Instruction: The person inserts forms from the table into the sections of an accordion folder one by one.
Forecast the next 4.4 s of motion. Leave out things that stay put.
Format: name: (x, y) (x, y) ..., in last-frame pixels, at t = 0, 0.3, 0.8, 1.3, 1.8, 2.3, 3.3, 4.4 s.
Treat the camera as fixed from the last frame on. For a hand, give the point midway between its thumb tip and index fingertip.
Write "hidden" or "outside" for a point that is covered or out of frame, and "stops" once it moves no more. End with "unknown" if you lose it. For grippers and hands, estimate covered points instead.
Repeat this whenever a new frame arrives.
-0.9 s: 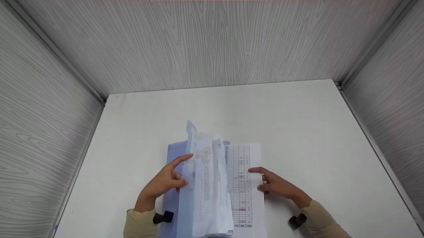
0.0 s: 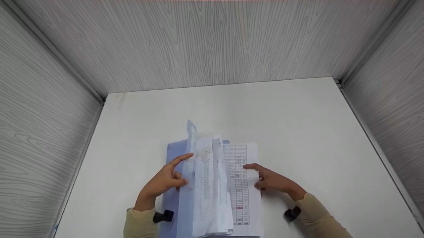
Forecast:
white form with printed table: (241, 189) (237, 187) (237, 187) (235, 188) (237, 186) (233, 186) (229, 186) hidden
right hand: (245, 173) (239, 172) (241, 167) (238, 167) (240, 165) (230, 166) stops

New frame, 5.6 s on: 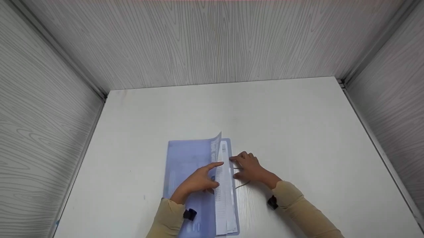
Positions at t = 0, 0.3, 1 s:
left hand: (218, 171) (223, 171) (210, 172)

